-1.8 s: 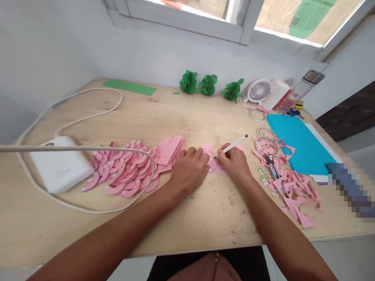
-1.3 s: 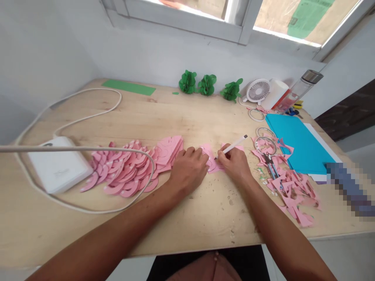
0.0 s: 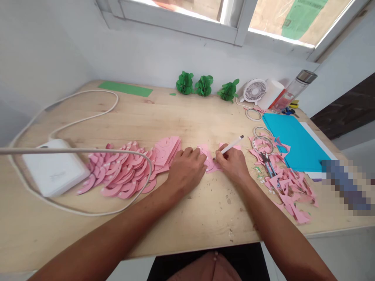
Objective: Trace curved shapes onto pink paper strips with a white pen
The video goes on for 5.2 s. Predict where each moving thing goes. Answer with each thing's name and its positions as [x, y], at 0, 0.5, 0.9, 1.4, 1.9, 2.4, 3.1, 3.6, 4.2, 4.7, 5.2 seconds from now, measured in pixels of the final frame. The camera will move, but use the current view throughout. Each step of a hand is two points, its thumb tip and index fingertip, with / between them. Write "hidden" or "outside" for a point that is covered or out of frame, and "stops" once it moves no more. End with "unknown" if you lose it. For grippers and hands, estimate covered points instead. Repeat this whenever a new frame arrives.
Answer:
white pen: [230, 146] [230, 146] [230, 146] [230, 146] [231, 148] [225, 154] [223, 156] [231, 149] [229, 149] stops
right hand: [218, 152]/[219, 159] [219, 155]/[220, 161] [219, 153]/[219, 160] [218, 152]/[217, 157] [216, 151]/[215, 153] [213, 154]/[210, 154] [212, 155]/[208, 156] [214, 150]/[212, 155] [212, 155]/[212, 158] stops

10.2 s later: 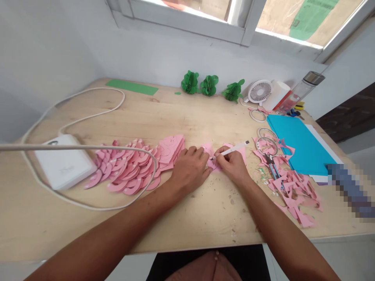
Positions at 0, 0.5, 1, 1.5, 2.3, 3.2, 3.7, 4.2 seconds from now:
white pen: [231, 149] [231, 150] [230, 149] [230, 150] [232, 150] [233, 153] [227, 158] [224, 161]
right hand: [216, 155]/[216, 159] [216, 156]/[215, 159] [216, 156]/[215, 159] [216, 156]/[215, 160] [216, 155]/[216, 158] [219, 151]/[216, 148] [216, 154]/[211, 150] [214, 155]/[211, 150]

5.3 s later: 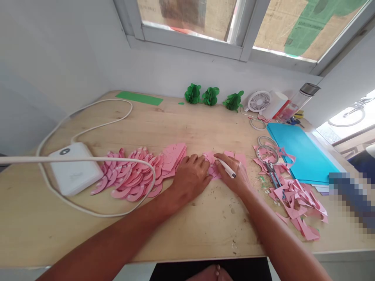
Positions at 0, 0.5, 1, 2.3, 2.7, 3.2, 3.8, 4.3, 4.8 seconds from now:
white pen: [226, 167] [226, 167] [226, 167] [227, 168] [226, 172] [229, 169] [236, 166] [234, 168] [231, 169]
curved pink paper template: [213, 169] [213, 168] [212, 166] [209, 157] [204, 152] [203, 150] [203, 151] [208, 155] [209, 161]
left hand: [209, 175]/[208, 168] [209, 173]/[207, 171] [206, 172]/[206, 173] [206, 169]/[206, 173] [203, 165]/[203, 170] [202, 164]/[202, 169] [202, 164]/[201, 169] [206, 169]/[205, 173] [207, 169]/[208, 173]
right hand: [218, 162]/[214, 157] [218, 161]/[215, 157] [218, 161]/[214, 157] [218, 162]/[214, 157] [218, 163]/[214, 156] [219, 161]/[215, 154] [226, 155]/[222, 148] [224, 156]/[220, 149] [220, 159]/[217, 152]

